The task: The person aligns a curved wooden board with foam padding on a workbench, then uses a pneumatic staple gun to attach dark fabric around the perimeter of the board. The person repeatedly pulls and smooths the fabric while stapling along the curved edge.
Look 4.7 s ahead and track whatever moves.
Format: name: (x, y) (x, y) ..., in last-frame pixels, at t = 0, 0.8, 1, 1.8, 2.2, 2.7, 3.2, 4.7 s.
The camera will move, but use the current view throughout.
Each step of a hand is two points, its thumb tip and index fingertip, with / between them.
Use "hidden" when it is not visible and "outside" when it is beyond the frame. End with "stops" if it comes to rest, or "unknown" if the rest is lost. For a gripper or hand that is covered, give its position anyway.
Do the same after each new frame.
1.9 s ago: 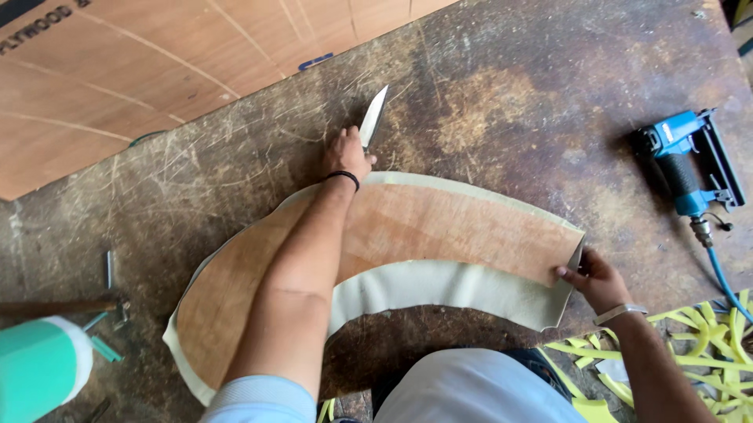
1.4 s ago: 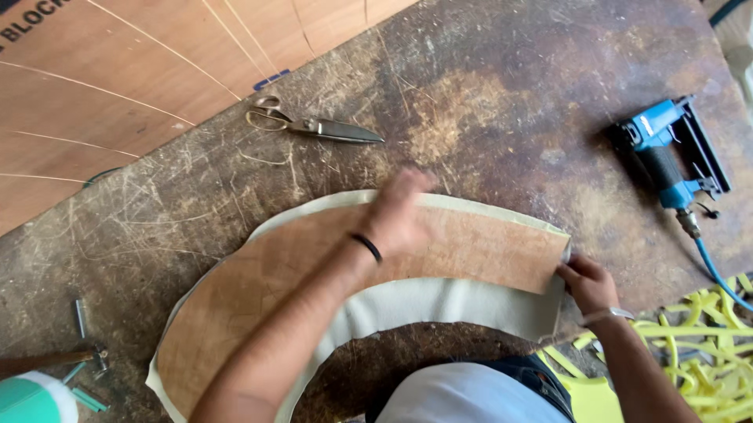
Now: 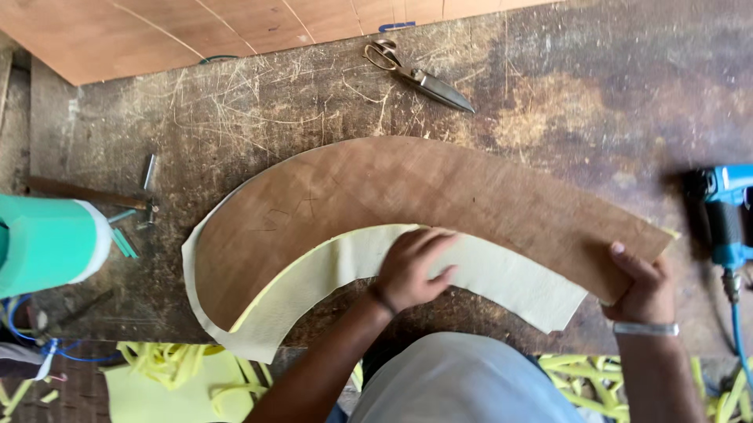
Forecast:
curved foam-padded wooden board: (382, 182) (327, 155) (358, 154) (360, 188) (367, 186) (375, 193) (366, 190) (376, 190)
left hand: (450, 267)/(451, 236) (192, 279)/(208, 259) (233, 282)/(241, 260) (258, 285)/(265, 270) (261, 283)/(279, 278) (230, 308)/(255, 312) (236, 290)/(239, 292) (241, 297)/(241, 305)
right hand: (628, 246)/(627, 223) (632, 236)/(616, 220) (638, 235)/(620, 220) (627, 220)/(599, 210) (613, 220)/(592, 217) (600, 225)/(591, 232) (606, 221)/(612, 226) (599, 218)/(602, 217)

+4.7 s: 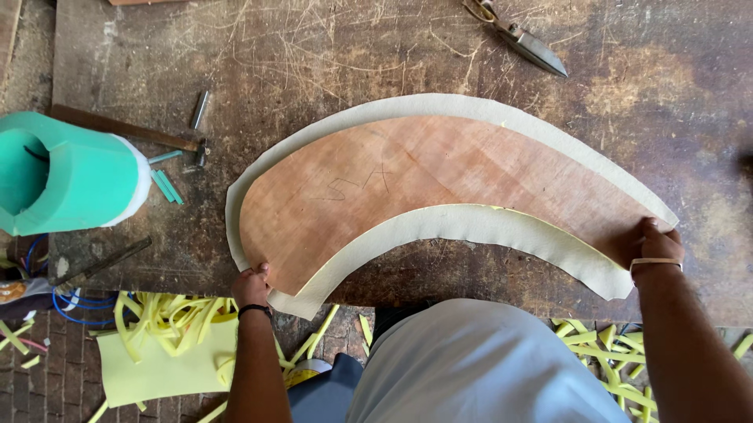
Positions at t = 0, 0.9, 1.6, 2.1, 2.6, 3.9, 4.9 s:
blue pneumatic staple gun: outside outside outside outside outside outside (624, 250)
curved foam-padded wooden board: (424, 162) (428, 155) (458, 155) (458, 150) (473, 148) (436, 144) (434, 147)
dark fabric with cream backing: (435, 223) (446, 217) (481, 215) (520, 210) (563, 197) (544, 194) (533, 202)
left hand: (265, 263)/(263, 271) (261, 251)/(231, 244) (599, 222)/(602, 204) (625, 197)/(605, 189) (618, 194)/(608, 176) (615, 227)/(599, 197) (622, 207)/(616, 204)
right hand: (650, 208)/(651, 209) (641, 245)/(653, 247) (624, 239)/(630, 238) (628, 230)/(614, 235) (635, 228)/(620, 236) (603, 207)/(606, 217) (651, 266)/(658, 254)

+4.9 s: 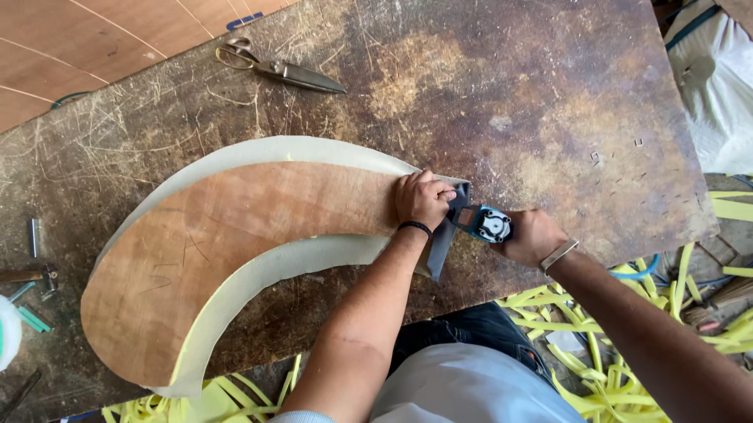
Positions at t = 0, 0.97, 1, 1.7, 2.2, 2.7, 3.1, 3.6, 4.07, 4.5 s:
blue pneumatic staple gun: (485, 223) (569, 202) (569, 202) (569, 202) (569, 202) (569, 202) (569, 202) (552, 217) (477, 244) (474, 247)
curved foam-padded wooden board: (241, 209) (244, 214) (245, 214) (259, 206) (261, 206) (263, 203) (260, 206) (249, 207) (246, 208) (253, 204)
left hand: (453, 191)/(448, 189) (436, 199)/(445, 178) (435, 201)/(443, 177) (440, 237)/(408, 171) (442, 235)/(408, 173) (441, 232)/(409, 175) (442, 237)/(410, 172) (436, 237)/(414, 174) (433, 237)/(417, 174) (425, 236)/(421, 175)
right hand: (492, 241)/(501, 224) (467, 239)/(489, 236) (452, 248)/(478, 249) (439, 244)/(464, 267) (456, 249)/(463, 256) (423, 255)/(436, 258) (501, 232)/(507, 215) (525, 228)/(547, 220) (467, 243)/(465, 248) (462, 243)/(461, 250)

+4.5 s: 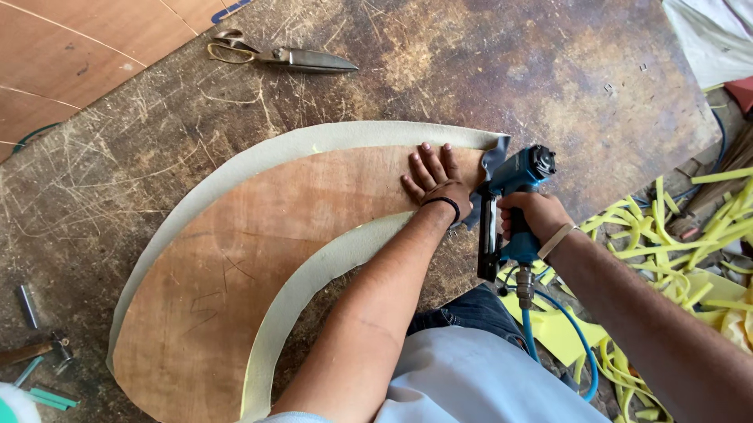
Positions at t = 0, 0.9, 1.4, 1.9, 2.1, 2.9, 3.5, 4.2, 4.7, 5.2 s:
blue pneumatic staple gun: (513, 202) (575, 134) (576, 137) (576, 137) (576, 137) (571, 126) (531, 166) (554, 157) (566, 142) (566, 142)
curved foam-padded wooden board: (268, 214) (285, 203) (296, 196) (299, 189) (303, 189) (279, 210) (267, 210) (268, 215) (268, 208) (271, 205)
dark fabric with cream backing: (308, 276) (334, 259) (317, 263) (298, 139) (300, 142) (263, 156) (305, 268) (307, 278) (299, 272) (268, 148)
left hand: (459, 204)/(442, 144) (479, 144)/(473, 110) (492, 126)/(489, 127) (493, 127)/(494, 129) (491, 134)/(496, 141) (464, 174)/(477, 154) (464, 179)/(475, 158) (465, 176)/(468, 165) (464, 191)/(472, 157) (467, 189)/(469, 157)
right hand: (505, 201)/(505, 208) (539, 158)/(551, 139) (498, 141)/(485, 148) (487, 147)/(481, 151) (478, 156)/(479, 154) (540, 155)/(575, 113) (518, 177)/(518, 179) (526, 169)/(545, 161) (457, 220)/(468, 215) (471, 219)/(477, 216)

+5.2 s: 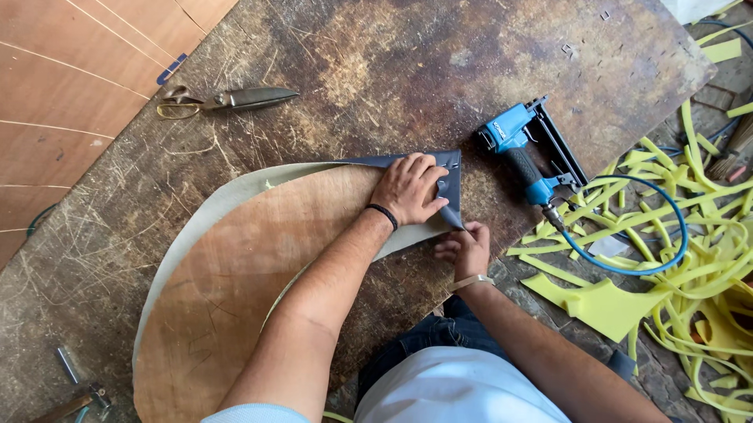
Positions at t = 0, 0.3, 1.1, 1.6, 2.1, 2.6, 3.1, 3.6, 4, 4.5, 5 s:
blue pneumatic staple gun: (527, 149) (527, 149) (527, 149) (527, 149) (545, 189) (497, 220) (503, 219) (542, 213) (536, 221) (515, 221) (416, 169)
curved foam-padded wooden board: (247, 244) (248, 246) (254, 241) (259, 235) (255, 244) (253, 244) (259, 242) (255, 251) (284, 240) (357, 170) (460, 114)
dark fabric with cream backing: (241, 190) (242, 192) (242, 192) (246, 185) (242, 197) (294, 304) (301, 301) (298, 301) (332, 279) (409, 216) (523, 168)
left hand: (445, 203)/(443, 170) (447, 204)/(442, 170) (437, 221)/(457, 180) (461, 201)/(459, 180) (459, 195)/(459, 173) (463, 193)/(465, 177) (459, 186)/(465, 174) (399, 202)/(399, 192) (200, 346)/(162, 363) (277, 297)/(225, 302) (302, 232)/(285, 229)
right hand: (456, 232)/(463, 227) (447, 229)/(444, 227) (454, 205)/(452, 216) (488, 184)/(488, 180) (526, 211)/(540, 193) (494, 242)/(507, 242) (497, 240)/(506, 245) (530, 230)/(539, 235) (526, 240)/(546, 246) (511, 239)/(527, 228) (434, 189)/(413, 161)

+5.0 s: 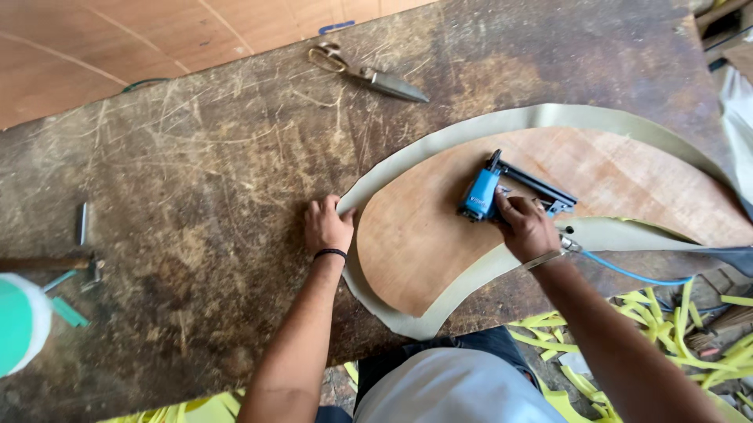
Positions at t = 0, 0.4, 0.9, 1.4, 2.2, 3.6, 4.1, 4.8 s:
blue pneumatic staple gun: (508, 194) (492, 198) (492, 198) (492, 198) (492, 198) (453, 188) (314, 252) (397, 159)
curved foam-padded wooden board: (553, 168) (536, 162) (532, 170) (507, 171) (496, 176) (475, 168) (449, 170) (457, 174)
dark fabric with cream backing: (582, 234) (573, 236) (534, 253) (523, 239) (491, 251) (463, 245) (447, 252) (451, 254)
left hand: (353, 211)/(338, 202) (347, 210)/(338, 205) (348, 201)/(344, 197) (361, 264)/(359, 269) (319, 256)/(335, 249) (347, 232)/(348, 226) (356, 233)/(347, 225) (361, 237)/(352, 232)
right hand: (497, 221)/(494, 189) (362, 301)/(353, 278) (365, 285)/(362, 268) (367, 242)/(368, 229) (345, 269)/(363, 269) (459, 216)/(477, 164) (351, 250)/(366, 238) (424, 182)/(425, 144)

